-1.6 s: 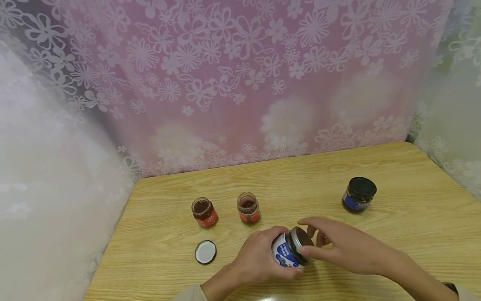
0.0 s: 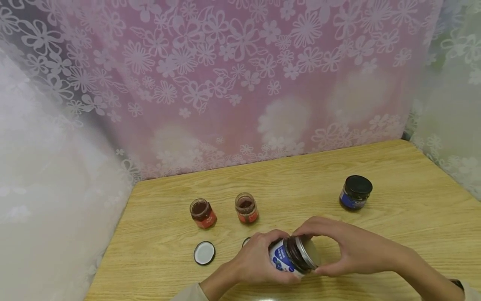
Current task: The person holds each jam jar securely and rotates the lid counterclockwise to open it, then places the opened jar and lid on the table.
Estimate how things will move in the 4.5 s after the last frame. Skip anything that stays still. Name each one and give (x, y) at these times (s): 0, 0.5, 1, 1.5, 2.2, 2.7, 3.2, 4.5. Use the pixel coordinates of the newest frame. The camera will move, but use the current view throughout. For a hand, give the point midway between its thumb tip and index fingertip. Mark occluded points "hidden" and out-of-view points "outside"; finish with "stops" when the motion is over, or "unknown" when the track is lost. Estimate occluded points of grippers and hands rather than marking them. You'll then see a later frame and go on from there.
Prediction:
jam jar with white and blue label: (289, 255) (288, 248) (286, 235) (286, 226) (288, 220) (291, 216) (294, 209) (294, 209)
silver jar lid: (307, 253) (312, 235) (320, 235) (324, 237) (321, 240) stops
left hand: (300, 257) (295, 248) (294, 235) (293, 226) (295, 219) (298, 215) (300, 209) (282, 236)
right hand: (309, 251) (315, 232) (321, 232) (325, 235) (323, 237) stops

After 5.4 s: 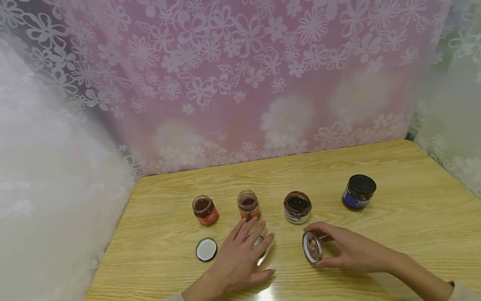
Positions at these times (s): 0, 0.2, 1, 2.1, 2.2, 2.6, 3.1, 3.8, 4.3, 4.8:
left hand: (279, 250) (278, 251) (281, 254) (280, 253) (281, 252) (280, 253) (280, 253) (281, 253) (284, 252) (290, 250)
right hand: (315, 244) (314, 244) (315, 247) (311, 252) (311, 251) (311, 249) (311, 251) (313, 248) (324, 242) (335, 231)

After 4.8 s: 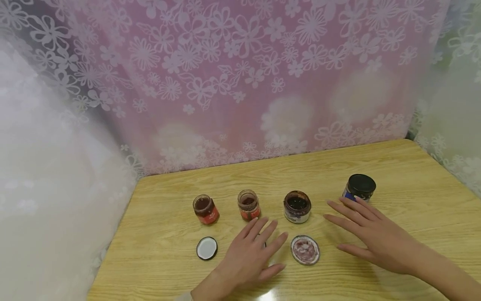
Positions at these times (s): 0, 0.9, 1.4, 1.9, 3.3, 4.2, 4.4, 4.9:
left hand: (290, 249) (308, 239) (317, 233) (327, 225) (354, 196) (360, 194) (364, 195) (365, 195)
right hand: (334, 229) (367, 204) (386, 199) unknown

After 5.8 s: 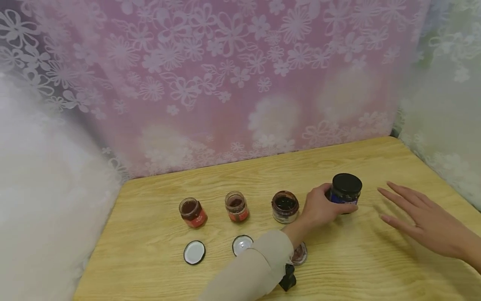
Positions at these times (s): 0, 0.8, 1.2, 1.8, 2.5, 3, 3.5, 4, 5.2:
jam jar with dark blue label: (343, 194) (329, 231) (299, 234) (269, 244) (255, 255) (249, 261) (249, 265) (255, 271) (263, 251)
black jar lid: (347, 184) (347, 226) (314, 228) (283, 238) (270, 251) (265, 255) (264, 261) (269, 264) (324, 242)
left hand: (352, 196) (342, 233) (310, 234) (281, 245) (263, 253) (260, 260) (261, 266) (266, 272) (273, 252)
right hand: (384, 202) (356, 209) (333, 222) (302, 234) (269, 243) (260, 252) (261, 261) (266, 266) (323, 239)

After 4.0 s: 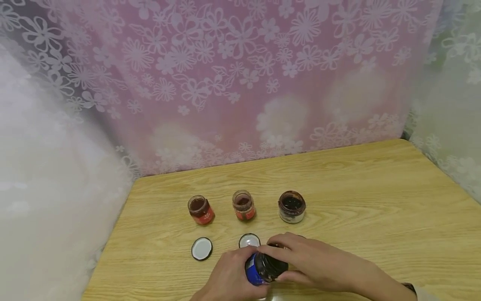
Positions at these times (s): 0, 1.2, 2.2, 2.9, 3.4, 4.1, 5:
jam jar with dark blue label: (261, 268) (269, 249) (322, 218) (347, 210) (346, 208) (347, 198) (346, 199)
black jar lid: (275, 260) (330, 242) (369, 244) (375, 250) stops
left hand: (272, 270) (279, 250) (332, 219) (353, 212) (352, 210) (353, 200) (350, 201)
right hand: (272, 263) (329, 239) (369, 242) (375, 248) (376, 251) (373, 250) (376, 247)

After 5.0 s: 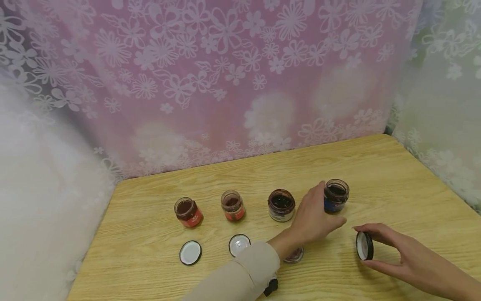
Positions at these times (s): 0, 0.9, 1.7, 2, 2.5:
black jar lid: (365, 246) (361, 243) (355, 243) (353, 244) (350, 244)
left hand: (338, 198) (341, 246) (338, 253) unknown

